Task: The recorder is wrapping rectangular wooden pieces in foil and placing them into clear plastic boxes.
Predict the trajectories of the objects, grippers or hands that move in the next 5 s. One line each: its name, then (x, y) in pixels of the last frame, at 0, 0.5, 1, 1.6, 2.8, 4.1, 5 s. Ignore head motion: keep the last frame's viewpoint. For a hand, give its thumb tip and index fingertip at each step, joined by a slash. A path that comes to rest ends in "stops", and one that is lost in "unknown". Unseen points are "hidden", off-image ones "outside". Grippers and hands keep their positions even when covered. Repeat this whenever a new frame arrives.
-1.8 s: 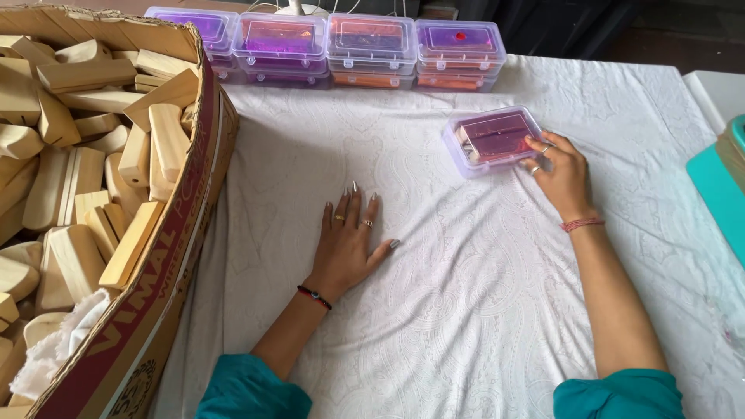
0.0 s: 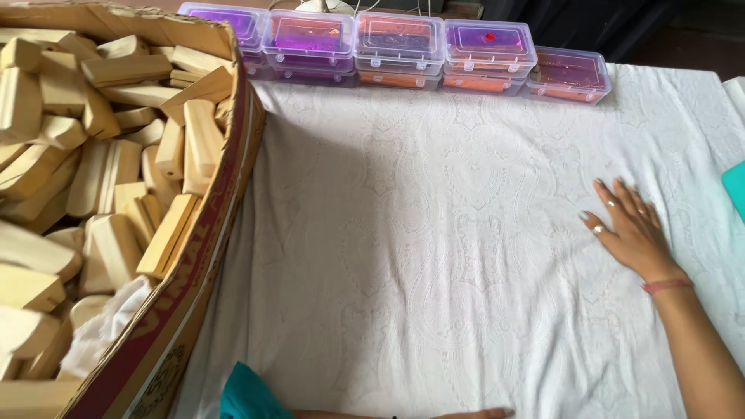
white wiping cloth: (107, 327) (107, 327) (113, 271) (156, 126) hidden hidden hidden
right hand: (587, 221)/(603, 184) (442, 386)/(443, 347) outside/(429, 390) (428, 414)/(425, 382) outside/(427, 396) (433, 417)/(425, 381) (438, 413)/(439, 376)

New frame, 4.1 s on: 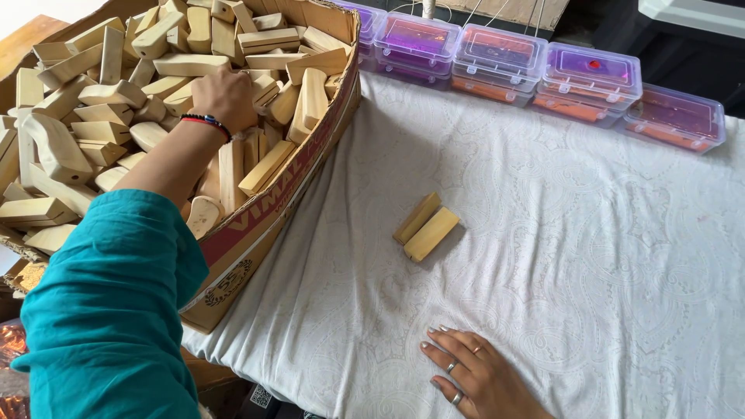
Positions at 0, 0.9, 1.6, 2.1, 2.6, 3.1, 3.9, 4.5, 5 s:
white wiping cloth: hidden hidden (552, 255) (505, 217) (477, 217) (482, 215) (473, 241) (489, 213) (488, 212)
slotted wooden block: (431, 234) (431, 234) (431, 229) (480, 207) (474, 206) hidden hidden hidden hidden
left hand: (259, 114)/(242, 102) (434, 206)/(412, 161) (433, 247)/(413, 191) (476, 219)/(495, 211) (443, 208)/(482, 217) (455, 214)/(496, 225) (467, 214)/(497, 230) (442, 202)/(490, 219) (454, 211)/(492, 233)
right hand: (435, 383)/(428, 349) (440, 374)/(441, 339) (587, 258)/(575, 244) (484, 253)/(493, 221) (454, 255)/(476, 211) (479, 236)/(497, 198) (456, 262)/(477, 217) (457, 260)/(472, 214) (464, 256)/(474, 217)

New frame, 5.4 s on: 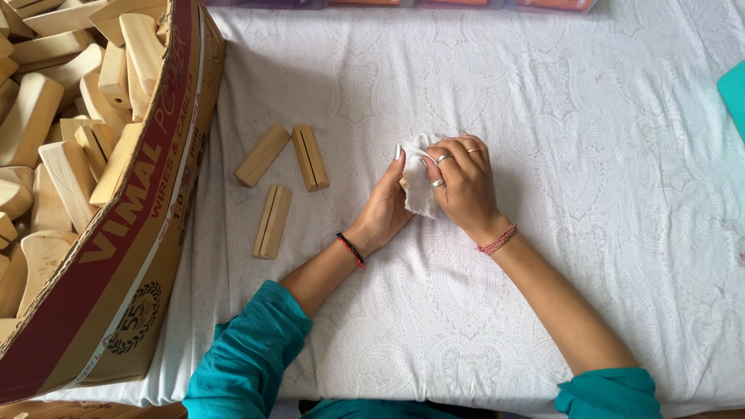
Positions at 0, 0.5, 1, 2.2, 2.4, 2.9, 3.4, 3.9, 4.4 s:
white wiping cloth: (419, 175) (416, 160) (470, 145) (470, 140) (416, 150) (449, 154) (440, 151) (411, 186) (445, 165)
slotted wooden block: hidden (399, 162) (448, 166) (425, 160) (434, 159) (419, 170) (431, 196) (409, 155) (406, 168)
left hand: (395, 154)/(427, 161) (408, 163)/(422, 154) (423, 168)/(439, 161) (417, 174)/(410, 148) (416, 186)/(409, 155) (415, 183)/(403, 142) (431, 188)/(437, 182) (395, 159)/(410, 142) (411, 165)/(408, 156)
right hand: (423, 162)/(428, 151) (426, 172)/(422, 146) (486, 138)/(482, 131) (484, 158)/(466, 147) (442, 171)/(431, 154) (462, 166)/(449, 157) (463, 168)/(455, 151) (408, 219)/(398, 199) (463, 176)/(453, 161)

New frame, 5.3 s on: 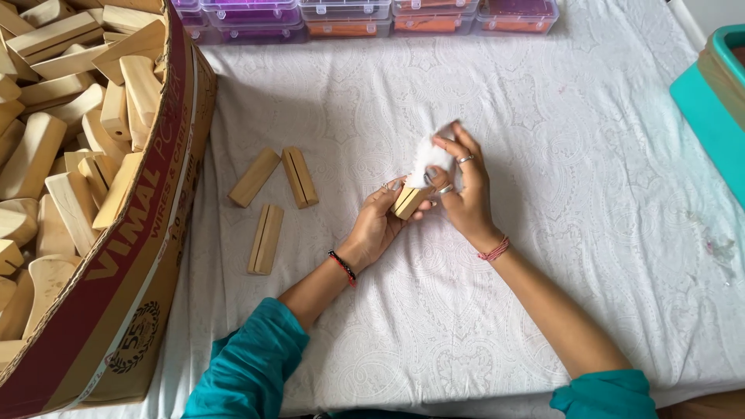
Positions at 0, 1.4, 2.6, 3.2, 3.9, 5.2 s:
white wiping cloth: (431, 158) (374, 147) (392, 159) (506, 119) (380, 167) (410, 176)
slotted wooden block: (411, 198) hidden hidden hidden (518, 137) (518, 137)
slotted wooden block: (299, 177) (299, 177) (299, 177) (294, 155) (406, 163) (400, 188)
left hand: (393, 184)/(411, 176) (376, 181)/(396, 191) (387, 181)/(405, 182) (321, 180)/(316, 140) (359, 173)/(395, 177) (397, 183)/(415, 191)
right hand: (423, 176)/(425, 155) (394, 209)/(379, 177) (380, 226)/(397, 168) (507, 152)/(503, 131) (384, 228)/(379, 176) (414, 188)/(414, 155)

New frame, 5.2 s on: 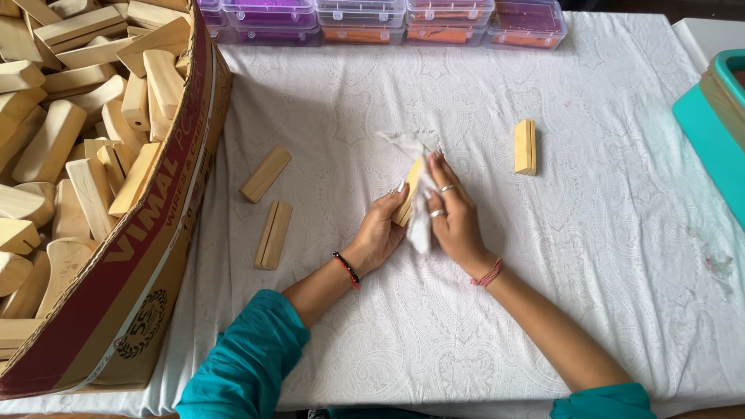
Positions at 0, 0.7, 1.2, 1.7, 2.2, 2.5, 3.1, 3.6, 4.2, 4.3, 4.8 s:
white wiping cloth: (419, 180) (401, 175) (412, 196) (498, 154) (409, 188) (428, 201) (473, 175) (424, 181) (439, 176) (438, 188) (414, 185)
slotted wooden block: (409, 192) (418, 172) (425, 156) (471, 146) (521, 135) stops
slotted wooden block: (265, 175) (265, 175) (265, 175) (336, 151) (402, 168) (416, 191) (407, 193) (402, 203) (406, 202) (409, 198) hidden
left hand: (405, 187)/(422, 196) (383, 185)/(405, 187) (374, 170)/(388, 142) (338, 159)/(337, 142) (386, 181)/(403, 169) (403, 190)/(412, 168) (403, 198)/(408, 172) (391, 189)/(411, 181) (416, 216)/(412, 181) (413, 213)/(409, 176) (398, 189)/(406, 180)
right hand: (423, 192)/(424, 160) (389, 230)/(384, 197) (433, 195)/(431, 156) (525, 161)/(512, 133) (403, 223)/(394, 193) (429, 193)/(424, 168) (499, 171)/(490, 157) (408, 221)/(403, 183) (423, 205)/(412, 187) (424, 205)/(413, 185) (418, 211)/(418, 190)

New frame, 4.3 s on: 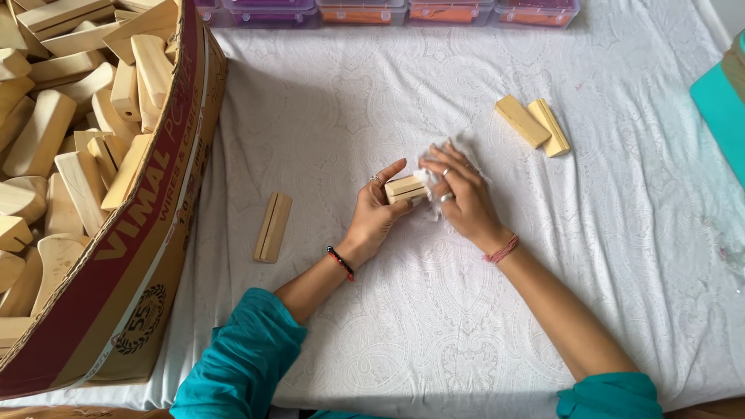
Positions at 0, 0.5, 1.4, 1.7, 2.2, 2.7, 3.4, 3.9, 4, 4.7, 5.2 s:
white wiping cloth: (438, 177) (413, 174) (437, 178) (422, 164) (409, 186) (413, 177) (412, 192) (431, 175) (418, 177) (491, 143) (448, 174)
slotted wooden block: (407, 189) hidden hidden (408, 185) (436, 179) (433, 178) (398, 170) (406, 200) (402, 198) (501, 112) (570, 135)
slotted wooden block: (271, 227) (271, 227) (271, 227) (271, 227) (271, 227) (271, 227) (271, 227) (271, 227) (271, 227) (329, 209) (372, 195)
left hand: (412, 203)/(408, 165) (397, 179)/(405, 169) (411, 204)/(408, 173) (405, 196)/(401, 174) (405, 204)/(393, 158) (406, 200)/(390, 161) (403, 188)/(399, 163) (403, 186)/(416, 179) (392, 182)/(407, 177) (344, 176)/(323, 165) (358, 191)/(363, 177)
right hand: (423, 195)/(411, 175) (417, 201)/(417, 179) (426, 199)/(412, 189) (433, 190)/(430, 185) (421, 200)/(420, 192) (428, 193)/(410, 184) (424, 195)/(417, 171) (440, 176)/(433, 161) (434, 179)/(426, 163) (488, 157)/(489, 137) (451, 184)/(442, 164)

